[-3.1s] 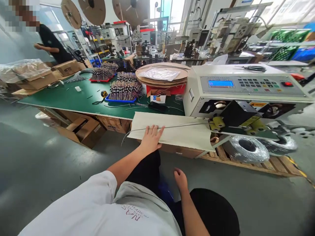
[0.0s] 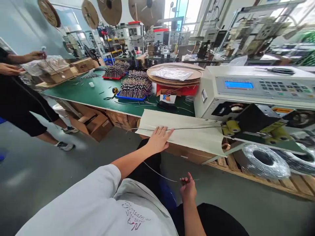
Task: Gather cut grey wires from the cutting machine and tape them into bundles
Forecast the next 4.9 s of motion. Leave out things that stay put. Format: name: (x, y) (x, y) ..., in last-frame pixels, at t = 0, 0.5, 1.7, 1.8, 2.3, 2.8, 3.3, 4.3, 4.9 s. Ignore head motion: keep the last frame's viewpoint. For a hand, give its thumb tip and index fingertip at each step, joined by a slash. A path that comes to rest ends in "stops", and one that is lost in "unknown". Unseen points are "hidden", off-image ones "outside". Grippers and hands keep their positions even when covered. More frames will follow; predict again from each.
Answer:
bundle of cut grey wires: (161, 176) hidden (169, 175) (169, 175) (166, 175) (173, 176) (164, 179) (168, 176) (165, 174)
cut grey wire: hidden hidden (177, 133) (177, 133) (177, 133) (174, 130) (175, 132) (150, 167) hidden
left hand: (168, 143)/(174, 130) (166, 143)/(171, 131) (149, 168)/(153, 164) (150, 168)/(154, 165) (153, 169)/(157, 166) (175, 147)/(180, 133) (172, 145)/(177, 131) (152, 176)/(156, 174) (152, 171)/(158, 168)

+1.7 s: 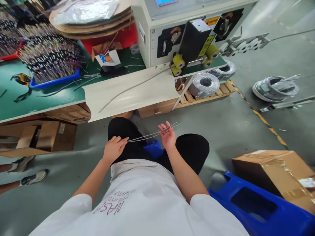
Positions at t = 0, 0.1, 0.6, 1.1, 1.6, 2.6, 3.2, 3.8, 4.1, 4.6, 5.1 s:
bundle of cut grey wires: (145, 137) (145, 138) (143, 139) (151, 134) (146, 141) (144, 139) (142, 139) (144, 139) (138, 142) (137, 143) (136, 144)
cut grey wire: (132, 87) (132, 87) (132, 87) (134, 93) (133, 98) (121, 145) hidden hidden hidden hidden hidden
cut grey wire: hidden hidden hidden hidden hidden (118, 98) (118, 98) (118, 98) (118, 98) (118, 101) (124, 129)
left hand: (126, 144)/(128, 138) (127, 143)/(129, 138) (130, 142)/(132, 138) (135, 113)/(131, 96) (133, 112)/(129, 96) (131, 149)/(134, 144) (129, 145)/(134, 139) (137, 139)/(141, 134) (139, 116)/(139, 100) (136, 109)/(135, 93) (120, 131)/(124, 127)
right hand: (170, 128)/(166, 122) (169, 127)/(165, 123) (167, 128)/(164, 124) (170, 126)/(170, 123) (168, 126)/(167, 125) (167, 127)/(164, 123) (168, 128)/(166, 127) (167, 127)/(166, 128) (164, 128)/(162, 128) (162, 127)/(160, 127) (162, 126)/(159, 125)

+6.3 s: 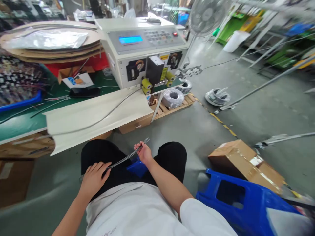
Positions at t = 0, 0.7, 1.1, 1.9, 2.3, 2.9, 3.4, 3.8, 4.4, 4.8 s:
bundle of cut grey wires: (121, 161) (122, 166) (127, 164) (117, 166) (119, 165) (120, 163) (125, 161) (118, 164) (116, 165) (115, 167)
cut grey wire: (97, 122) (97, 122) (97, 128) (97, 138) (93, 177) hidden hidden hidden hidden hidden
cut grey wire: hidden hidden hidden hidden (131, 93) (131, 93) (131, 93) (98, 124) (99, 129) (100, 151)
left hand: (108, 170)/(110, 164) (114, 151)/(118, 141) unknown
right hand: (142, 143)/(141, 144) (141, 144)/(140, 145) (139, 145)/(136, 146) (140, 144)/(137, 145) (139, 143)/(136, 142) (138, 144)/(138, 145) (140, 144)/(138, 145) (138, 144)/(137, 146) stops

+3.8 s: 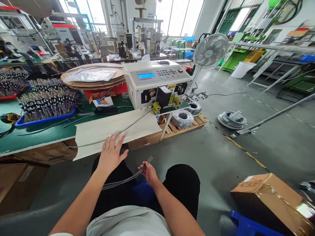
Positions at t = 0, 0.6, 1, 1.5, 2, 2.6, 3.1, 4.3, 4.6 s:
bundle of cut grey wires: (124, 181) (122, 181) (120, 183) (122, 179) (124, 178) (132, 174) (130, 179) (133, 177) (131, 181)
cut grey wire: (112, 137) (112, 142) (110, 164) (100, 189) hidden hidden hidden hidden hidden
cut grey wire: hidden hidden hidden (111, 138) (111, 138) (111, 138) (111, 138) (113, 179) (111, 181)
left hand: (126, 150)/(125, 136) (123, 150)/(119, 136) (106, 169)/(110, 162) (109, 191)/(110, 187) (109, 189)/(111, 185) (128, 180)/(131, 170) (122, 172)/(127, 164) (123, 184)/(126, 178) (123, 187)/(126, 182)
right hand: (146, 162)/(144, 163) (144, 161)/(143, 163) (144, 164)/(143, 164) (144, 163)/(143, 162) (146, 163)/(146, 163) (160, 157)/(159, 157) (155, 160)/(154, 159) (152, 160)/(150, 158) (152, 160)/(150, 159)

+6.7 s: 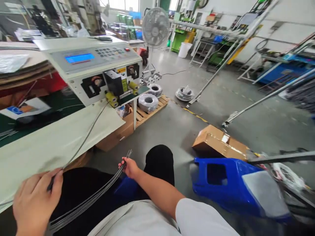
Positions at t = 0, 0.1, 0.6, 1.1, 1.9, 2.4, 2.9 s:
bundle of cut grey wires: (96, 195) (95, 195) (98, 191) (98, 189) (116, 175) (109, 185) (100, 189)
cut grey wire: (63, 169) (63, 182) (80, 220) hidden hidden hidden hidden
left hand: (59, 181)/(59, 172) (62, 188)/(64, 180) (77, 221)/(79, 216) (70, 215)/(70, 207) (109, 187)/(111, 184) unknown

